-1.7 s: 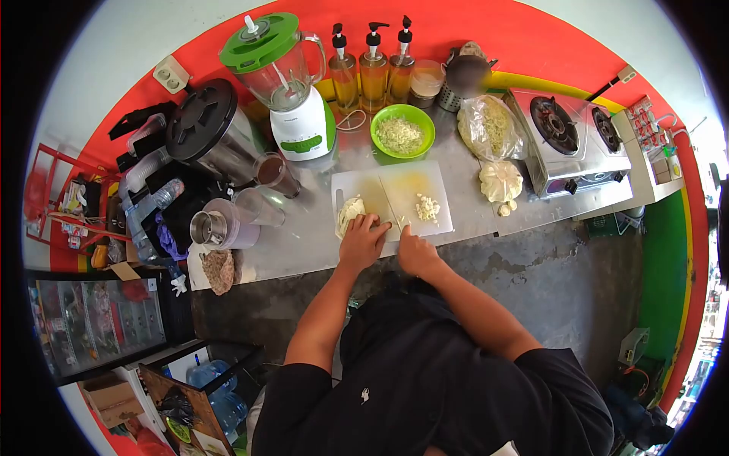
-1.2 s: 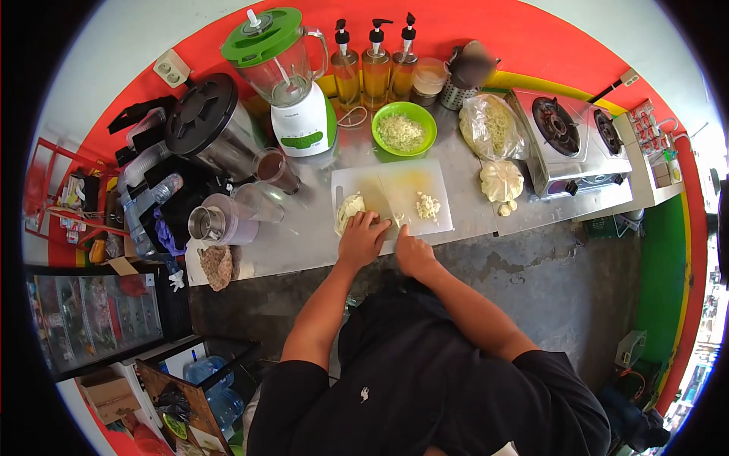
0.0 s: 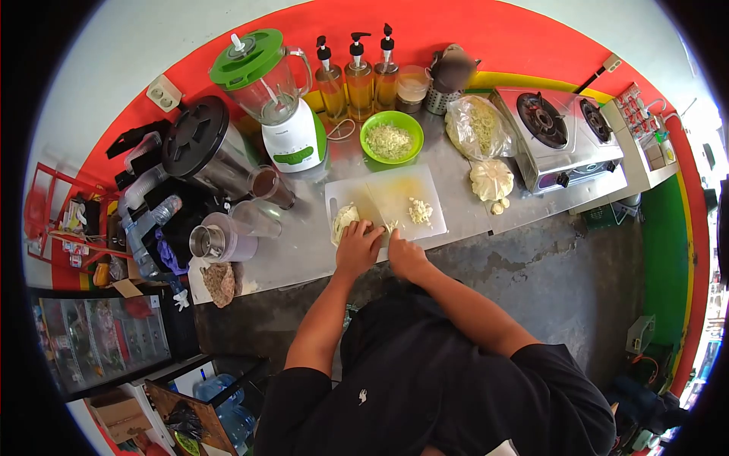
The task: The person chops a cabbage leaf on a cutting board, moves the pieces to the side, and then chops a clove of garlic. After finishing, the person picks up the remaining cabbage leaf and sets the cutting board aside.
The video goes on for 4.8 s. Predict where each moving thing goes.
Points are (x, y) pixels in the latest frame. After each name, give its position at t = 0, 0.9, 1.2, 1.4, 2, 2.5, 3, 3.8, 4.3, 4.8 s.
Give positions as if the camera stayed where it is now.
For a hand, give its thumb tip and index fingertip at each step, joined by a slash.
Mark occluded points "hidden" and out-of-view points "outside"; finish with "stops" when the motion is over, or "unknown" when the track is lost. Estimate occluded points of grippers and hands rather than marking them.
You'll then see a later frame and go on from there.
kitchen knife: (382, 217) (380, 213) (378, 213) (380, 217) (373, 216) (375, 220) (376, 220) (414, 200) (382, 223) (406, 205)
left hand: (379, 236)/(382, 228) (377, 236)/(379, 229) (378, 235)/(379, 229) (377, 234)/(377, 228) (379, 232)/(375, 228) (378, 236)/(377, 229) (378, 244)/(378, 231) (398, 233)/(399, 220) (379, 235)/(378, 231) (382, 238)/(381, 229)
right hand: (397, 254)/(400, 238) (393, 246)/(398, 235) (395, 251)/(400, 238) (397, 253)/(401, 238) (391, 251)/(394, 236) (390, 251)/(394, 238) (389, 256)/(394, 237) (424, 236)/(430, 224) (402, 255)/(406, 243) (424, 237)/(428, 226)

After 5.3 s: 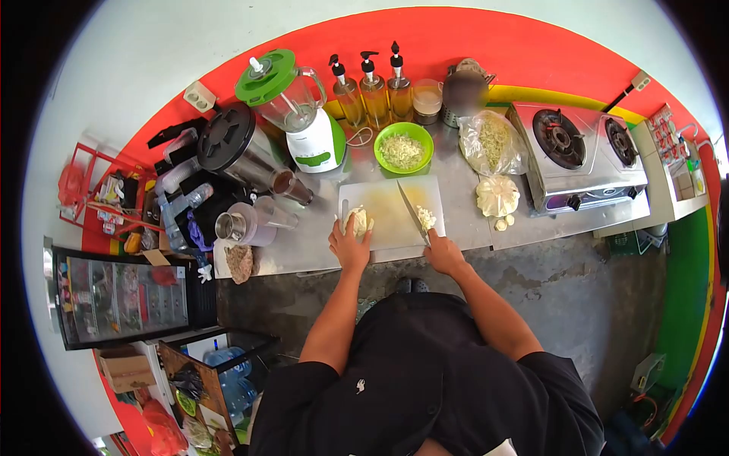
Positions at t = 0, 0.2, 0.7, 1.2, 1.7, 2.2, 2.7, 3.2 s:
kitchen knife: (415, 215) (418, 213) (445, 206) (526, 202) (447, 198) (446, 199) (438, 204) (396, 216)
white plastic cutting board: (391, 212) (391, 212) (391, 212) (391, 212) (391, 212) (392, 220) (386, 225) (363, 221)
pale cabbage leaf chunk: (357, 221) (354, 219) (365, 208) (505, 194) (497, 194) stops
pile of chopped cabbage: (426, 218) (426, 218) (426, 218) (426, 218) (426, 218) (429, 222) (418, 213) (398, 200)
left hand: (369, 232)/(355, 213) (358, 232)/(350, 217) (357, 215)/(354, 208) (505, 194)/(505, 181) (348, 228)/(336, 217) (351, 227)/(352, 228) (342, 240)/(362, 242) (329, 251)/(339, 246)
right hand: (428, 246)/(433, 234) (429, 247)/(435, 236) (447, 240)/(455, 228) (513, 229)/(520, 225) (452, 227)/(458, 219) (451, 226)/(457, 218) (449, 235)/(455, 226) (422, 239)/(427, 231)

